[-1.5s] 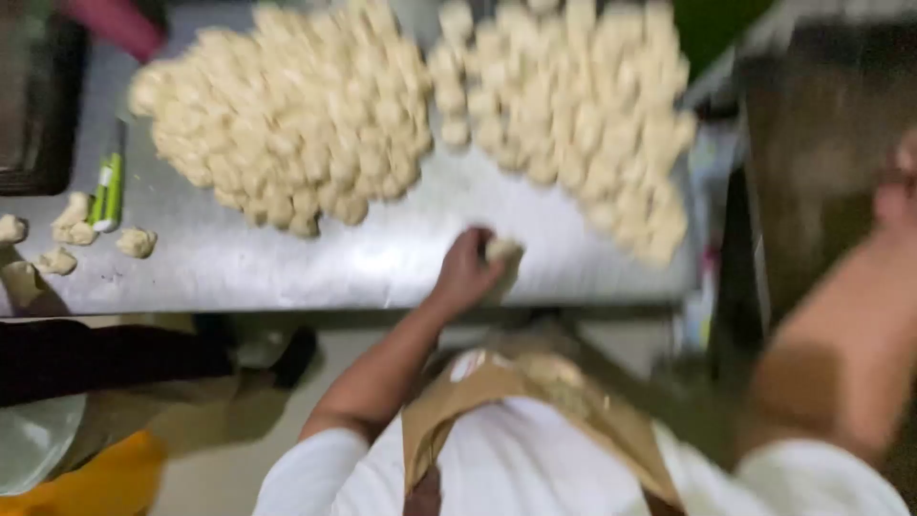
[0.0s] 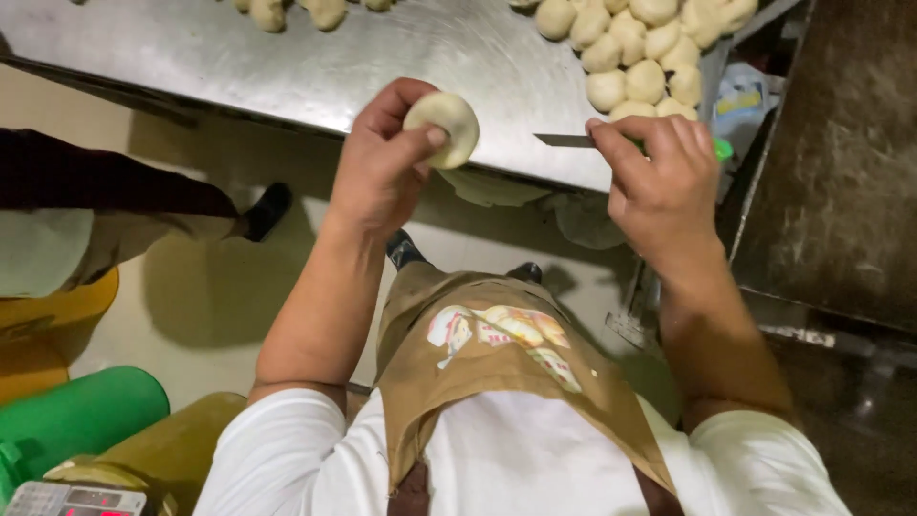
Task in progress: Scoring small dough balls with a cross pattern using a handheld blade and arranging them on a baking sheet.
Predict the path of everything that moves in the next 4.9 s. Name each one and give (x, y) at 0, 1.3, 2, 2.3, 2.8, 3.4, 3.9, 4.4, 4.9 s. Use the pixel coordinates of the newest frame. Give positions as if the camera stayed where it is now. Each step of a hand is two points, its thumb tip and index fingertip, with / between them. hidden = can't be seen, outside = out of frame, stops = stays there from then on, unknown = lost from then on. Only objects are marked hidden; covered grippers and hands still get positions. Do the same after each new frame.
green-handled knife: (630, 143) (902, 330) (752, 238) (689, 198) (584, 133) (732, 232) (822, 245) outside outside
small dough ball: (441, 129) (640, 177) (769, 238) stops
small dough ball: hidden hidden (607, 140) (522, 98) (448, 15) (605, 168) (651, 144) (867, 259) (845, 264)
left hand: (440, 136)/(436, 106) (640, 198)/(669, 172) (623, 139)/(590, 130) (520, 88)/(500, 73) (435, 18)/outside (618, 184)/(632, 129) (662, 162)/(681, 121) (884, 257)/(908, 246) (581, 88)/(573, 67)
right hand: (641, 145)/(597, 124) (846, 304)/(829, 257) (870, 306)/(869, 283) (675, 226)/(683, 190) (571, 127)/(557, 79) (703, 204)/(693, 185) (812, 226)/(804, 200) outside outside

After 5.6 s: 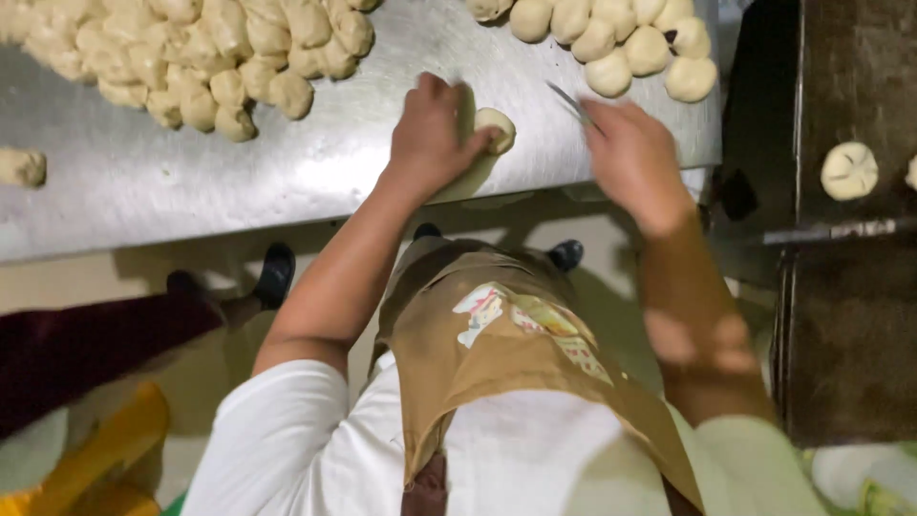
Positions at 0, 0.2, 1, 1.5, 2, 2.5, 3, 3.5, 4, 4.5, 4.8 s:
green-handled knife: (580, 110) (549, 99) (576, 94) (554, 96) (609, 249) (870, 362) outside outside outside outside (879, 188)
small dough ball: (491, 130) (491, 123) (467, 138) (466, 142) (502, 154) (653, 260) (778, 315) (795, 185) outside outside outside
left hand: (499, 131)/(462, 108) (474, 144)/(474, 120) (456, 194)/(450, 136) (460, 161)/(460, 128) (507, 172)/(486, 136) (658, 279)/(665, 246) (804, 352)/(808, 278) (829, 198)/(843, 156) outside (596, 84)/(569, 83) (605, 75)/(579, 72)
right hand: (590, 127)/(580, 101) (557, 99)/(554, 59) (499, 145)/(492, 114) (565, 115)/(565, 90) (623, 224)/(608, 205) (820, 328)/(802, 316) (866, 311)/(864, 309) outside outside outside (853, 195)/(852, 179)

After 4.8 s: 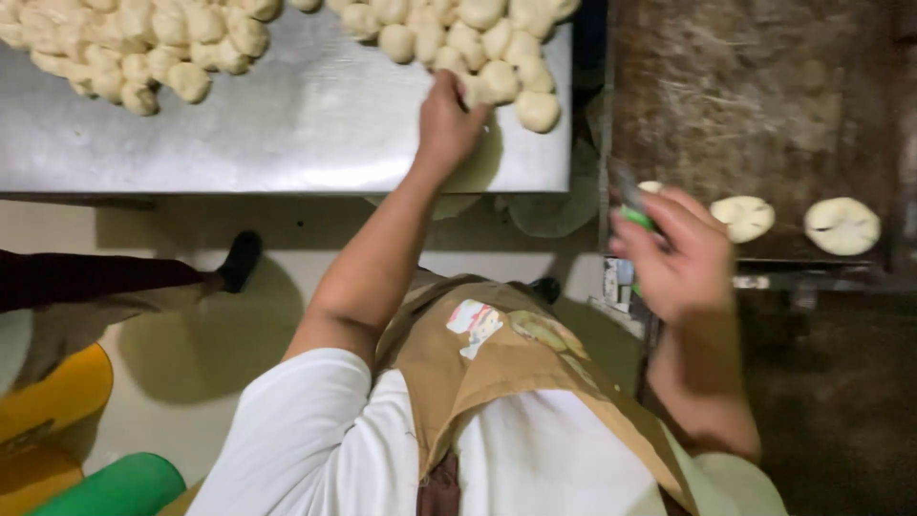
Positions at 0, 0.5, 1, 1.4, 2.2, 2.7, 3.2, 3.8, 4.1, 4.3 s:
green-handled knife: (635, 215) (493, 76) (493, 76) (497, 76) (353, 200) (416, 334) (633, 414) (678, 269) (838, 266) (884, 269)
small dough ball: (473, 92) (380, 135) (371, 133) (388, 144) (315, 140) (351, 269) (454, 382) (563, 216) (665, 123) (664, 126)
left hand: (484, 104)/(459, 98) (350, 168)/(336, 113) (353, 141)/(358, 114) (388, 156)/(381, 131) (315, 150)/(325, 111) (361, 272)/(375, 223) (464, 370)/(465, 325) (552, 230)/(589, 181) (634, 115)/(632, 79) (519, 92)/(501, 67)
right hand: (618, 220)/(620, 206) (416, 141)/(416, 122) (399, 143)/(381, 129) (495, 121)/(515, 60) (404, 208)/(380, 184) (448, 303)/(429, 288) (650, 391)/(624, 367) (677, 253)/(660, 234) (847, 275)/(847, 255) (878, 294)/(883, 265)

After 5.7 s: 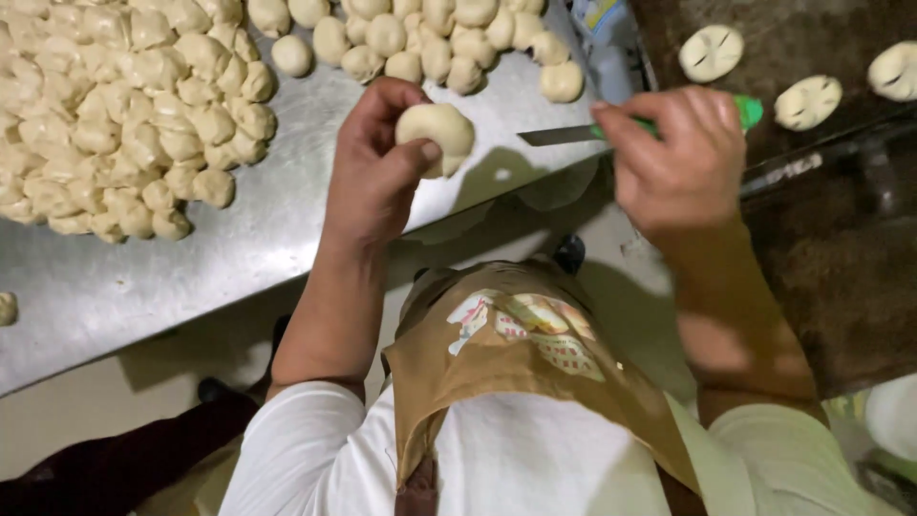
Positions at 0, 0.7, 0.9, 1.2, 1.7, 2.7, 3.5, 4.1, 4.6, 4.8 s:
green-handled knife: (638, 126) (886, 36) outside outside outside (666, 99) (781, 90) outside outside outside
small dough ball: (434, 138) (735, 84) (808, 52) (820, 18) (795, 30) stops
small dough ball: hidden hidden hidden (671, 49) (557, 80) (467, 94) (684, 105) (819, 52) outside outside
small dough ball: hidden hidden hidden hidden hidden hidden hidden hidden (534, 29) (465, 160)
left hand: (437, 149)/(420, 110) (763, 84)/(736, 48) (839, 66)/(829, 8) (840, 21)/outside (535, 89)/(500, 91) (469, 119)/(454, 83) (649, 131)/(641, 85) (784, 70)/(813, 19) (574, 21)/(551, 19) (432, 133)/(426, 186)
right hand: (621, 115)/(601, 109) (865, 29)/(844, 31) outside outside outside (650, 87)/(641, 81) (750, 70)/(753, 67) outside outside outside

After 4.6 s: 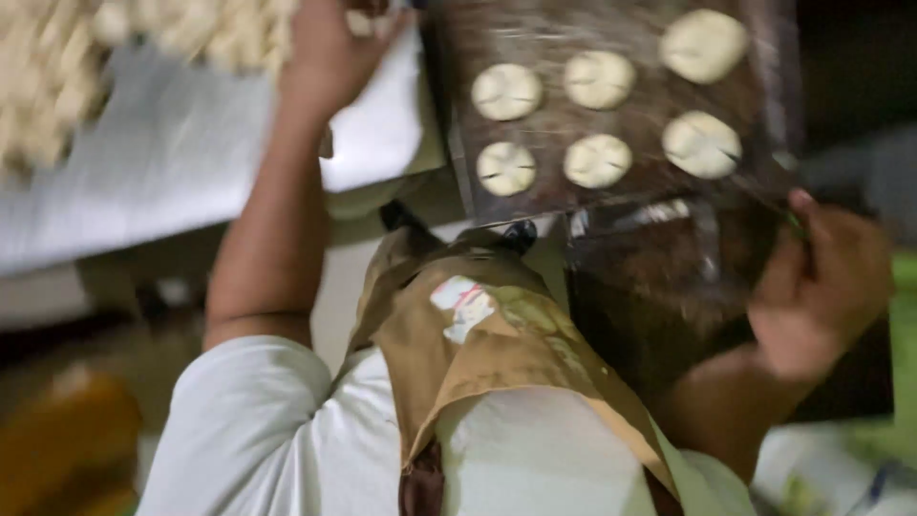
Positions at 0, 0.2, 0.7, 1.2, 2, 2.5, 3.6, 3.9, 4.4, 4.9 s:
green-handled knife: (792, 221) (734, 164) (388, 169) (297, 147) (394, 133) (386, 194) (228, 243) (367, 200) (546, 142) (642, 139)
small dough ball: (365, 22) (314, 147) (272, 163) (281, 157) (290, 165) (279, 174) (84, 209) (190, 185) (405, 147) (489, 5)
left hand: (405, 21)/(383, 14) (273, 113)/(265, 167) (270, 154)/(251, 151) (265, 158)/(269, 157) (285, 182)/(259, 143) (267, 187)/(258, 173) (98, 217)/(80, 184) (204, 190)/(197, 160) (407, 156)/(402, 98) (443, 6)/outside
right hand: (798, 223)/(796, 196) (746, 168)/(745, 137) (382, 185)/(385, 142) (282, 162)/(286, 155) (368, 153)/(381, 106) (385, 196)/(378, 177) (214, 227)/(186, 221) (335, 177)/(314, 176) (510, 117)/(500, 115) (649, 129)/(644, 109)

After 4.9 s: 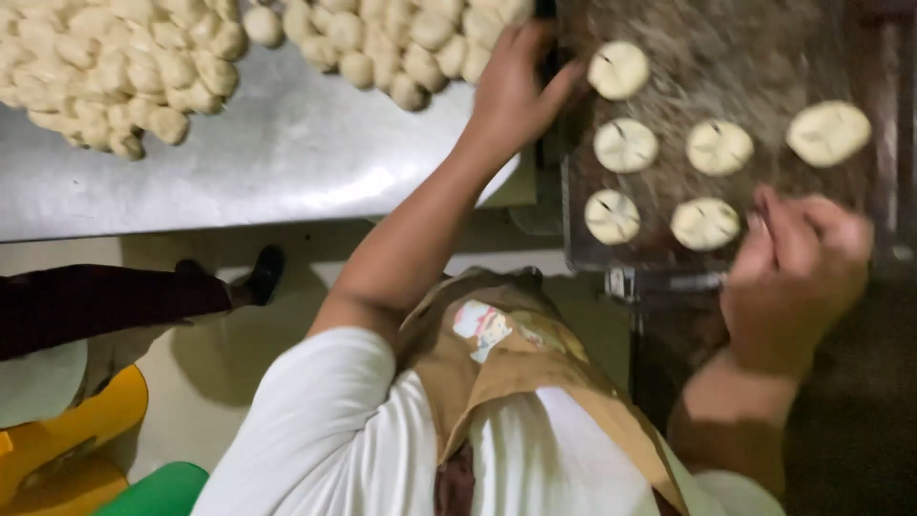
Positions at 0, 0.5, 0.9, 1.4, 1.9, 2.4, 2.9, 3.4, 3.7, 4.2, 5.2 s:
green-handled knife: (759, 215) (437, 125) (370, 56) (501, 133) (577, 177) (465, 146) (749, 163) (684, 87) (431, 104) (334, 90) (470, 204)
small dough ball: hidden (251, 14) outside (310, 65) (319, 176) (257, 88) outside outside outside outside hidden
small dough ball: hidden hidden hidden hidden hidden hidden hidden outside outside (277, 61) (348, 167)
left hand: (564, 66)/(543, 34) (274, 26)/(271, 36) (299, 21)/outside (379, 110)/(383, 52) (388, 180)/(392, 147) (356, 133)/(377, 70) (597, 5)/outside outside/(244, 5) (253, 6)/outside (269, 80)/(275, 41) (349, 186)/(356, 130)
right hand: (766, 207)/(767, 189) (443, 131)/(443, 112) (358, 51)/(340, 33) (487, 125)/(476, 123) (528, 155)/(532, 154) (441, 127)/(440, 117) (775, 166)/(774, 156) (685, 97)/(689, 78) (439, 102)/(433, 89) (316, 86)/(312, 82) (436, 175)/(448, 187)

